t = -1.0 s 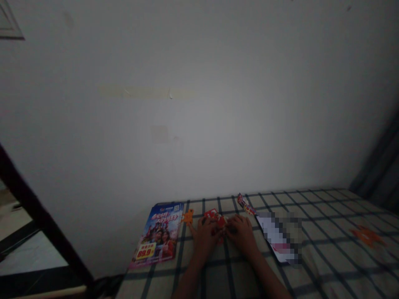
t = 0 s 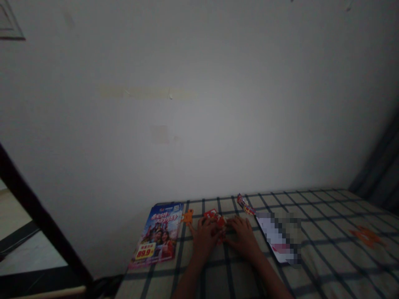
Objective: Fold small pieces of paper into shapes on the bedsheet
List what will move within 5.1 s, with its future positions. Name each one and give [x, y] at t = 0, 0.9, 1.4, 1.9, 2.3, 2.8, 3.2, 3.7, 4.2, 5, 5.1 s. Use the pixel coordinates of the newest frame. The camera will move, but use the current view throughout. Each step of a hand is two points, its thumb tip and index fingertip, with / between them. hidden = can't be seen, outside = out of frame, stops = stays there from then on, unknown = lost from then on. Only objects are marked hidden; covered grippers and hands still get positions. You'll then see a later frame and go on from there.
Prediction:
red and blue folded paper: [218, 220] [222, 224] [224, 226] [222, 220] stops
right hand: [227, 239]/[225, 225] [233, 229]/[230, 223] [231, 232]/[226, 227] [228, 236]/[225, 229] [227, 239]/[226, 235] [229, 232]/[226, 232] [227, 230]/[224, 228] [229, 229]/[226, 227] [229, 231]/[228, 230] [229, 229]/[231, 228] [230, 229]/[231, 227]

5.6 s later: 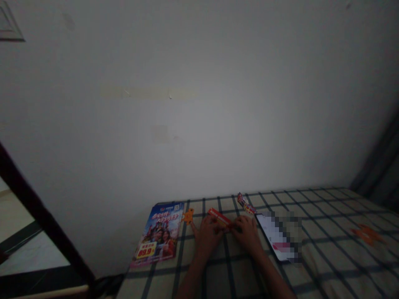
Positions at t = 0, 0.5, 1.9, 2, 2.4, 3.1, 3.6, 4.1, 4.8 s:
left hand: [224, 230]/[224, 228] [226, 230]/[224, 228] [222, 231]/[225, 227] [224, 233]/[226, 228] [223, 230]/[224, 226] [215, 229]/[217, 227] stops
right hand: [233, 227]/[230, 226] [228, 228]/[230, 225] [230, 230]/[231, 227] [231, 230]/[231, 229] [234, 230]/[231, 231] [234, 229]/[228, 217] [235, 229]/[230, 217] [234, 232]/[229, 223] [231, 235]/[229, 226]

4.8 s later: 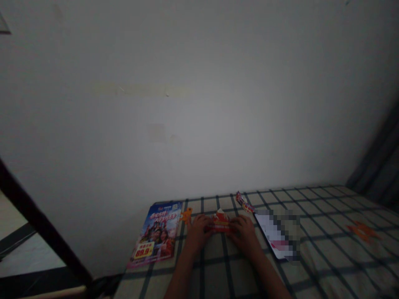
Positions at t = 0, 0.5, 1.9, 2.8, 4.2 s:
left hand: [213, 231]/[215, 224] [214, 224]/[215, 226] [220, 230]/[224, 225] [219, 231]/[221, 223] [219, 231]/[220, 225]
right hand: [230, 233]/[228, 225] [232, 228]/[229, 228] [232, 228]/[227, 221] [235, 228]/[229, 219] [228, 224]/[223, 222]

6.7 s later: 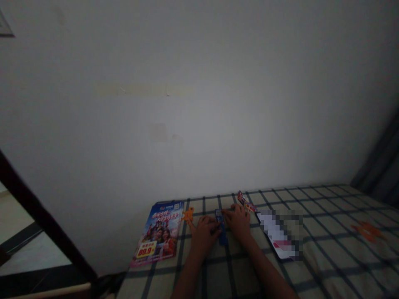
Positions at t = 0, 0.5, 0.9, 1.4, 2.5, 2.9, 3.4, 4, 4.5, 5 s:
right hand: [226, 215]/[223, 211] [227, 215]/[223, 210] [225, 220]/[222, 215] [226, 229]/[223, 218] [229, 245]/[226, 222] [230, 232]/[229, 231] [229, 226]/[227, 225] [227, 212]/[225, 213] [227, 207]/[225, 208] [227, 211]/[226, 212]

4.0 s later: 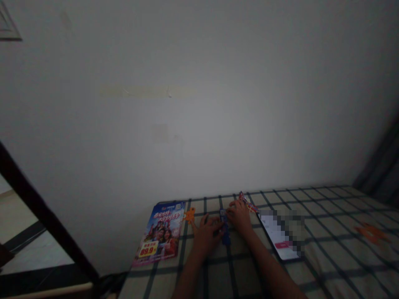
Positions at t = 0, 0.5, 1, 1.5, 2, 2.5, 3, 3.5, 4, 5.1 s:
red and blue folded paper: [225, 228] [226, 227] [225, 228] [225, 227] [225, 228] [225, 227] [225, 227] [224, 226] [222, 227] [226, 218]
left hand: [224, 232]/[225, 223] [224, 233]/[226, 224] [225, 232]/[226, 223] [224, 232]/[225, 222] [224, 231]/[225, 222] [223, 232]/[225, 222] [222, 232]/[225, 221] [218, 228]/[221, 218] [223, 233]/[224, 219] [215, 218]/[211, 209]
right hand: [228, 213]/[226, 213] [228, 207]/[226, 208] [228, 211]/[227, 213] [230, 222]/[229, 223] [232, 233]/[230, 234] [232, 242]/[230, 242] [232, 240]/[231, 238] [233, 224]/[224, 219] [232, 226]/[227, 220] [234, 223]/[230, 222]

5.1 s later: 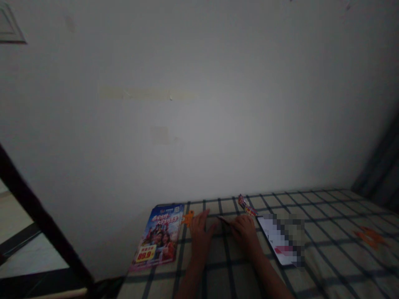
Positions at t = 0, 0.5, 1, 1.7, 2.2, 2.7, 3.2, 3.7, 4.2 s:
left hand: [214, 222]/[210, 212] [225, 228]/[223, 218] unknown

